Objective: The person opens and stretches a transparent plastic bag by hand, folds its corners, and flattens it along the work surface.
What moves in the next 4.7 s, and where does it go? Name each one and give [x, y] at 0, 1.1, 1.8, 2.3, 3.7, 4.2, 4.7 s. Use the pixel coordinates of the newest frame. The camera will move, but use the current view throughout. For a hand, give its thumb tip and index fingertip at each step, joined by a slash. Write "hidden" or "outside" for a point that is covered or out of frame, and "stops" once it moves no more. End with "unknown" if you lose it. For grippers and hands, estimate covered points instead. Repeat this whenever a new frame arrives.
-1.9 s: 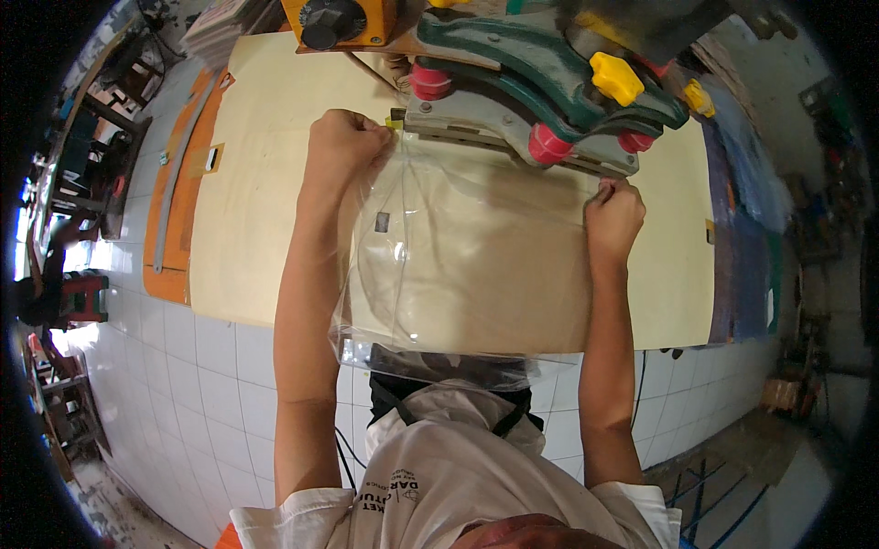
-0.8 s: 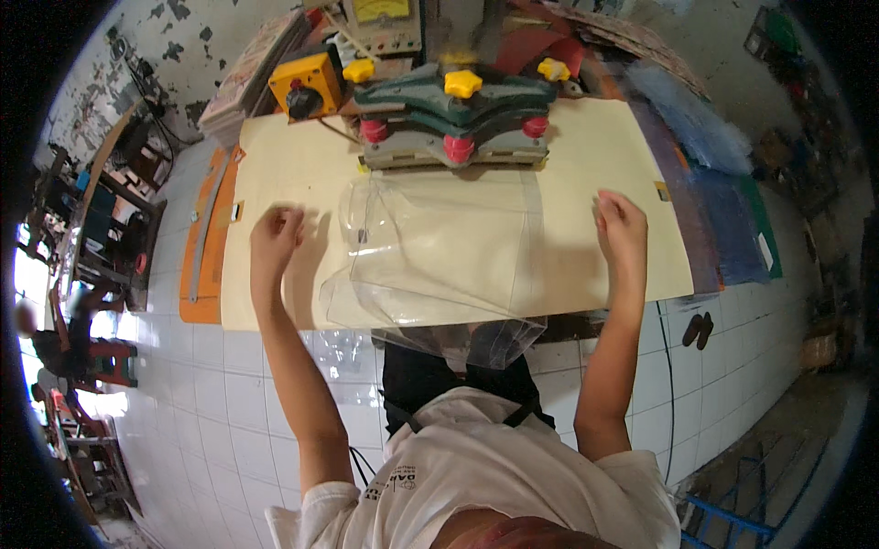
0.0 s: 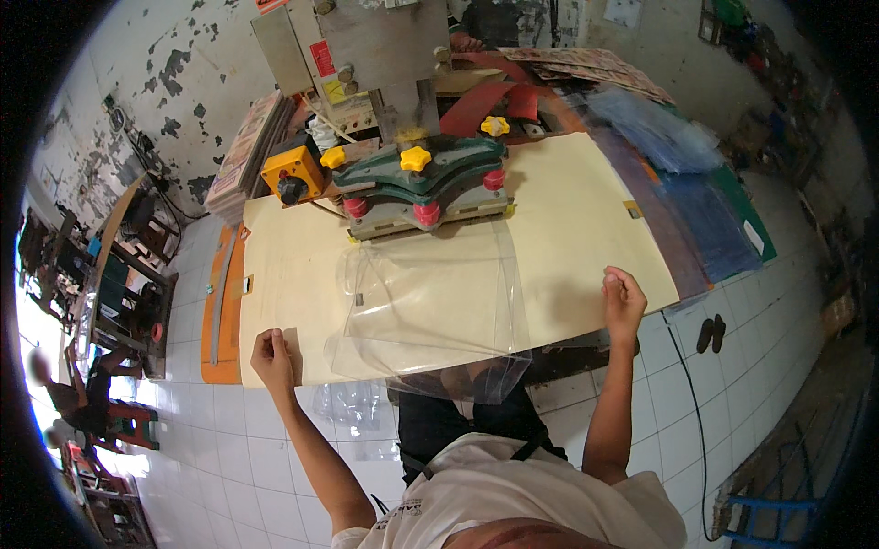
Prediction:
right hand: [612, 275]/[609, 270] [632, 277]/[624, 273] [629, 274]/[623, 270] [631, 275]/[625, 270] [566, 329]/[524, 328] [530, 246]/[521, 255] [506, 219]/[513, 236]

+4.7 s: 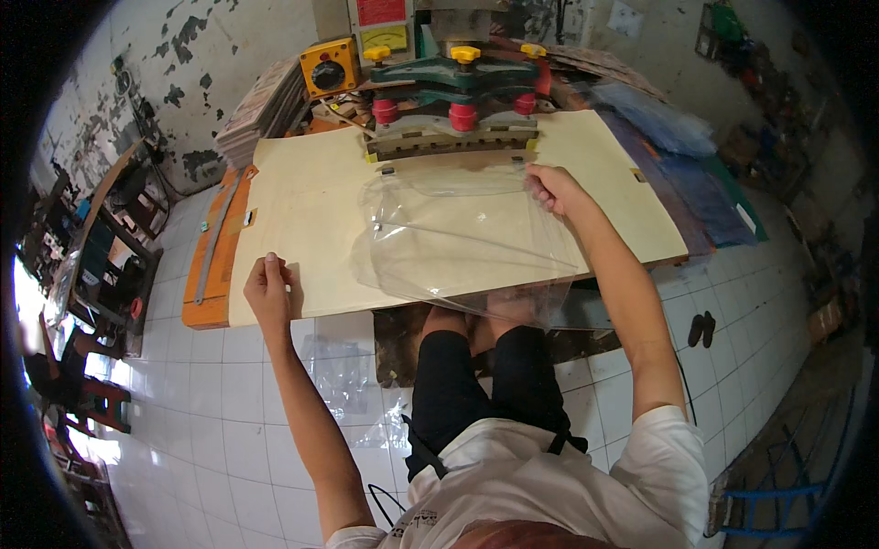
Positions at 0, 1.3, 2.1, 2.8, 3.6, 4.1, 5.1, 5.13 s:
transparent plastic bag: [464, 244] [449, 251] [459, 262] [484, 298] [467, 298] [472, 303] [479, 297] [478, 298]
left hand: [271, 255]/[284, 270] [373, 181]/[360, 201] [374, 188]/[364, 204] [369, 254]/[362, 252] [474, 215]/[469, 220] [471, 224]/[467, 222] [456, 252]/[449, 250] [459, 253]/[453, 251]
right hand: [526, 168]/[533, 183] [516, 177]/[532, 189] [516, 177]/[533, 188] [553, 205]/[557, 219] [488, 224]/[506, 234] [483, 219]/[496, 230] [506, 200]/[516, 207] [506, 203]/[514, 209]

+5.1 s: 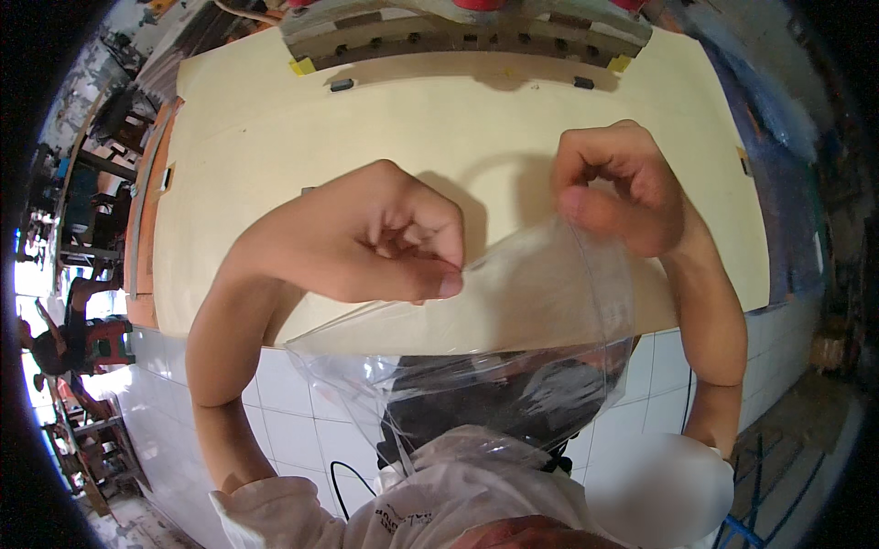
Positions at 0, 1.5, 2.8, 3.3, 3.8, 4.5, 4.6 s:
transparent plastic bag: [474, 350] [510, 461] [491, 485] [490, 485] [487, 487] [482, 496] [481, 495]
left hand: [445, 296]/[432, 288] [393, 446]/[395, 432] [469, 437]/[435, 359] unknown
right hand: [565, 201]/[578, 210] [699, 370]/[693, 363] [563, 416]/[507, 406] [558, 418]/[499, 402] [542, 422]/[546, 411] [500, 437]/[510, 422] [505, 431]/[515, 418]

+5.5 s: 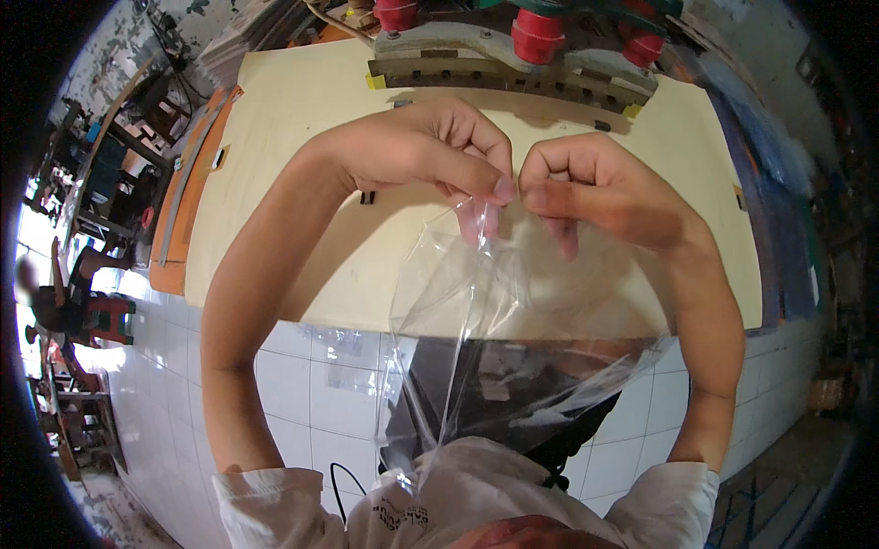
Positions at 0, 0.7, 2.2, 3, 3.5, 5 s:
transparent plastic bag: [501, 343] [515, 296] [533, 328] [580, 367] [651, 382] hidden
left hand: [501, 198]/[491, 203] [484, 222]/[490, 201] [464, 193]/[465, 191] [285, 315]/[300, 294] [496, 429]/[527, 413] [641, 412]/[667, 349]
right hand: [528, 195]/[534, 213] [540, 212]/[544, 210] [637, 160]/[614, 193] [702, 351]/[707, 319] [747, 335]/[748, 325] unknown

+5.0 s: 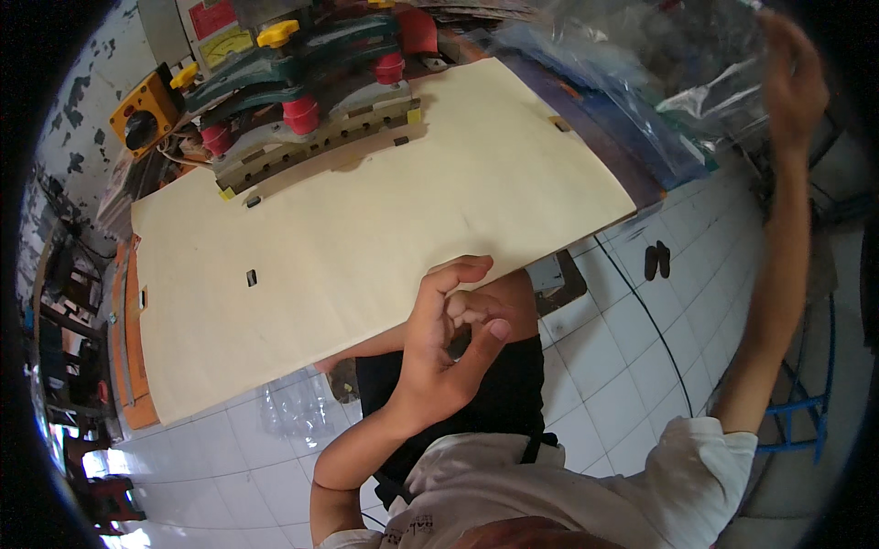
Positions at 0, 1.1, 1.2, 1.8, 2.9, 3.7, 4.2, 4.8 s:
transparent plastic bag: hidden [569, 185] [567, 188] [554, 206] [525, 223] [524, 217] [515, 223] [519, 232]
left hand: [500, 326]/[483, 267] [568, 319]/[589, 287] [569, 324]/[589, 294] [527, 287]/[544, 249] [422, 210]/[432, 182] [429, 199]/[433, 188] [420, 187]/[426, 192] [407, 173]/[413, 173]

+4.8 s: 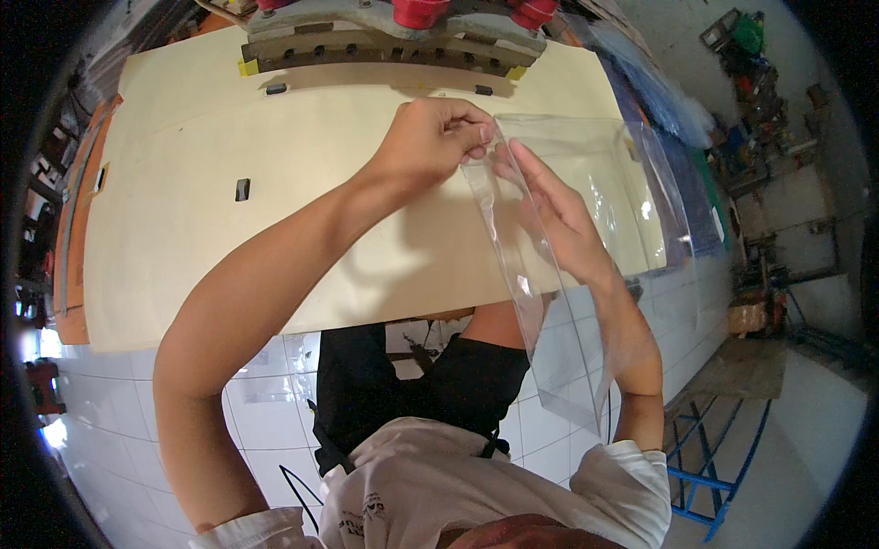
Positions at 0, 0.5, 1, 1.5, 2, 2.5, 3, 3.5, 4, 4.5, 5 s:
transparent plastic bag: [584, 254] [553, 249] [527, 240] [570, 256] [547, 270] [545, 246] [538, 236] [536, 233] [533, 263] [528, 255] [518, 249]
left hand: [486, 130]/[486, 132] [446, 173]/[437, 118] [381, 197]/[390, 159] [485, 134]/[463, 96] [499, 109]/[497, 116] [512, 79]/[524, 93] [518, 88]/[525, 86] [523, 115]/[516, 93] [502, 101]/[507, 109] [494, 103]/[509, 94] [480, 97]/[501, 95]
right hand: [520, 199]/[510, 149] [472, 179]/[470, 134] [508, 189]/[523, 147] [593, 194]/[599, 158] [592, 218]/[571, 155] [527, 198]/[519, 149] [517, 180]/[488, 133] [521, 175]/[505, 115] [493, 238]/[477, 162] [493, 193]/[505, 111] [483, 194]/[488, 109]

